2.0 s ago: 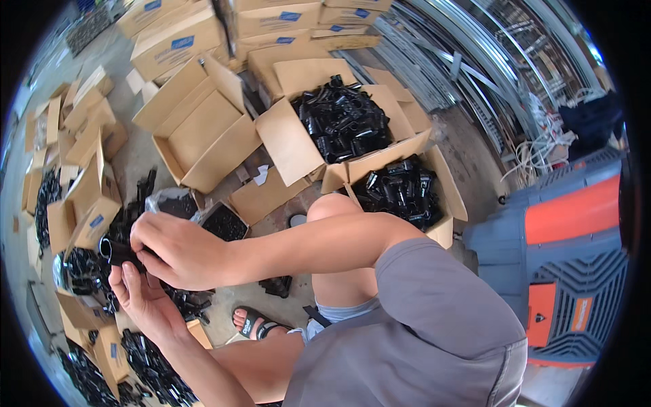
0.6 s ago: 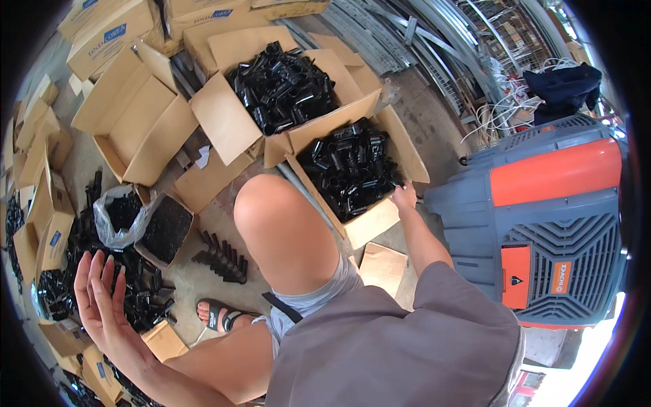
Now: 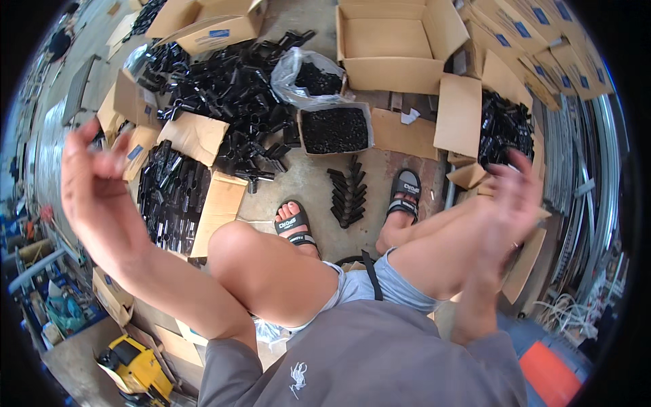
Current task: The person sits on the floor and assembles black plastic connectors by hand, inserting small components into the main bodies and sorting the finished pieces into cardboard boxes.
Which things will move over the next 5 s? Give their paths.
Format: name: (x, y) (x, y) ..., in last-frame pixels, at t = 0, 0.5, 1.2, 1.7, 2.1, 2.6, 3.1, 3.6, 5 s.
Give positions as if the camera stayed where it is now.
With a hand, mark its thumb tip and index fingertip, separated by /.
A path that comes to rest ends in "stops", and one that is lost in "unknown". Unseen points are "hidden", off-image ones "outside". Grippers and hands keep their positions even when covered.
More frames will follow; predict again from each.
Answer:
black connector half: hidden (280, 162) (284, 131) (360, 69) (396, 79) (398, 125) (375, 135) (368, 75) (260, 27)
black connector half: (355, 169) (344, 170) (318, 156) (437, 56) (468, 104) (453, 108) (425, 110) (438, 56) outside
left hand: (89, 140)/(115, 121) (282, 171)/(278, 156) (284, 136)/(288, 143) (349, 68)/(371, 66) (398, 104)/(392, 87) (407, 141)/(401, 119) (378, 152)/(377, 129) (387, 91)/(369, 60) (271, 18)/(266, 17)
right hand: (502, 174)/(505, 159) (343, 187)/(345, 173) (334, 151)/(334, 156) (408, 50)/(374, 45) (436, 75)/(411, 83) (421, 106)/(408, 86) (403, 120)/(391, 101) (421, 79)/(411, 64) (328, 89)/(328, 89)

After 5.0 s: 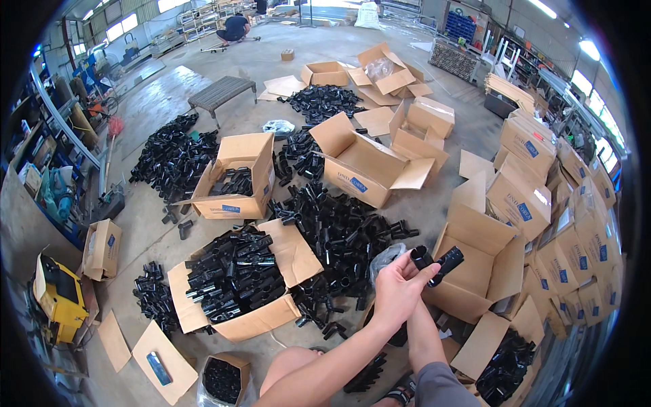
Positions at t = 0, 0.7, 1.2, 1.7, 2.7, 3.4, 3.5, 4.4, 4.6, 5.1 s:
black connector half: (425, 261) (431, 269) (457, 305) (462, 317) (448, 334) (435, 293) (431, 286) (449, 284) (463, 302) (462, 312)
black connector half: (446, 266) (453, 271) (479, 303) (489, 321) (461, 327) (439, 311) (435, 307) (453, 307) (460, 329) (458, 334)
small black bolt: hidden hidden (484, 315) (477, 333) hidden hidden hidden hidden hidden hidden
small black nut: hidden hidden hidden hidden hidden hidden hidden (479, 299) (466, 312) (463, 319)
left hand: (436, 265)/(431, 255) (438, 268)/(436, 258) (456, 303)/(460, 295) (467, 329)/(469, 302) (455, 321)/(454, 311) (437, 292)/(434, 282) (429, 285)/(427, 277) (445, 290)/(444, 277) (458, 311)/(458, 293) (458, 324)/(457, 305)
right hand: (398, 282)/(398, 281) (443, 343)/(435, 335) (490, 319)/(495, 311) (487, 330)/(490, 325) (461, 324)/(454, 321) (401, 323)/(405, 318) (393, 324)/(399, 320) (480, 301)/(482, 294) (467, 316)/(468, 309) (467, 321)/(465, 314)

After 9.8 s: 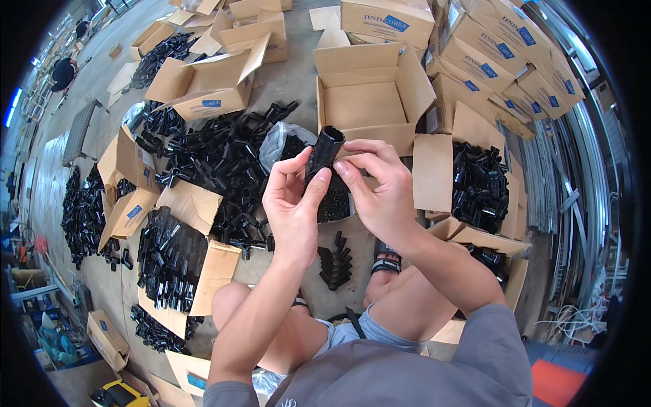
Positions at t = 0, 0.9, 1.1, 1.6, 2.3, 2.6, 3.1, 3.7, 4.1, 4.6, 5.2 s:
black connector half: (323, 154) (315, 156) (320, 153) (310, 150) (308, 163) (294, 158) (228, 137) (211, 136) (243, 136) (251, 125) (207, 135)
black connector half: hidden hidden hidden (333, 171) (332, 181) (303, 167) (253, 145) (236, 139) (264, 137) (276, 129) (240, 125)
left hand: (327, 174)/(312, 156) (317, 177)/(303, 157) (321, 177)/(306, 157) (310, 164)/(295, 145) (316, 178)/(311, 162) (298, 175)/(290, 164) (238, 143)/(234, 136) (220, 138)/(217, 135) (250, 141)/(238, 136) (256, 135)/(248, 129) (212, 133)/(218, 134)
right hand: (341, 167)/(344, 161) (338, 172)/(345, 161) (340, 167)/(348, 158) (331, 181)/(332, 158) (335, 185)/(327, 171) (315, 177)/(312, 163) (329, 204)/(331, 199) (316, 179)/(322, 179) (284, 156)/(292, 155) (282, 149)/(288, 149) (265, 147)/(269, 142)

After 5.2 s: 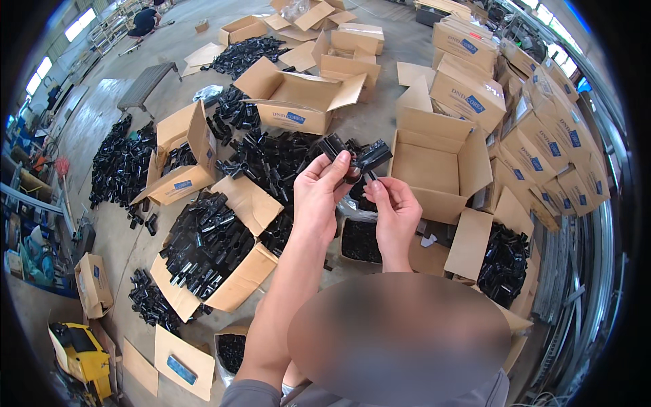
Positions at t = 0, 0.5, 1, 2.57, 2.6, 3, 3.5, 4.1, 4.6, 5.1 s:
black connector half: (338, 154) (368, 169) (376, 174) (402, 209) (402, 209) (406, 214) (406, 214) (403, 211) (406, 196) (398, 196)
black connector half: (371, 159) (399, 180) (406, 191) (429, 232) (429, 232) (432, 234) (432, 225) (404, 228) (417, 222) (408, 220)
small black bolt: (368, 179) (386, 194) hidden hidden hidden hidden hidden hidden hidden hidden
left hand: (345, 154)/(347, 157) (378, 175)/(376, 170) (387, 185)/(383, 174) (407, 232)/(410, 197) (407, 233)/(410, 197) (407, 239)/(412, 202) (408, 237)/(413, 204) (387, 198)/(388, 199) (404, 202)/(404, 193) (398, 204)/(394, 193)
right hand: (376, 183)/(377, 180) (398, 192)/(396, 187) (401, 200)/(398, 195) (419, 235)/(415, 222) (420, 235)/(416, 222) (420, 240)/(418, 222) (430, 235)/(421, 219) (409, 214)/(403, 210) (399, 209)/(399, 206) (366, 256)/(371, 254)

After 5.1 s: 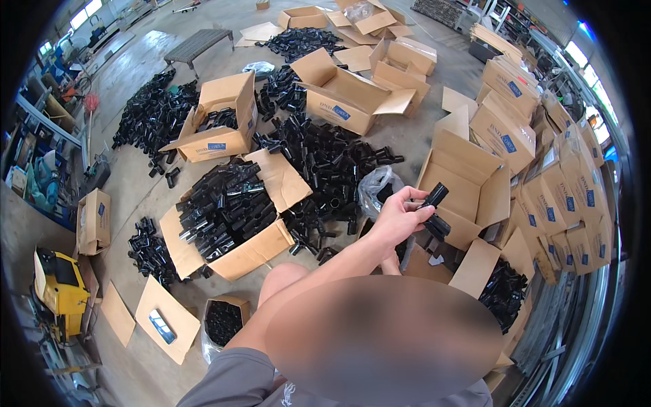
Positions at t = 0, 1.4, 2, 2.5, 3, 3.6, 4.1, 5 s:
black connector half: (433, 201) (442, 204) (450, 217) (456, 222) (456, 218) (455, 216) (452, 217) (462, 226)
black connector half: (436, 226) (445, 228) (452, 244) (455, 248) (454, 242) (453, 240) hidden hidden
left hand: (432, 209)/(429, 198) (438, 213)/(436, 198) (446, 228)/(445, 213) (450, 234)/(451, 216) (451, 232)/(450, 214) (448, 231)/(450, 211) (446, 231)/(446, 212) (452, 241)/(456, 217)
right hand: (377, 259)/(382, 258) (469, 219)/(471, 217) (468, 232)/(472, 228) (454, 235)/(459, 228) (457, 235)/(459, 229) (459, 233)/(462, 230) (456, 233)/(461, 227) (459, 238)/(455, 221)

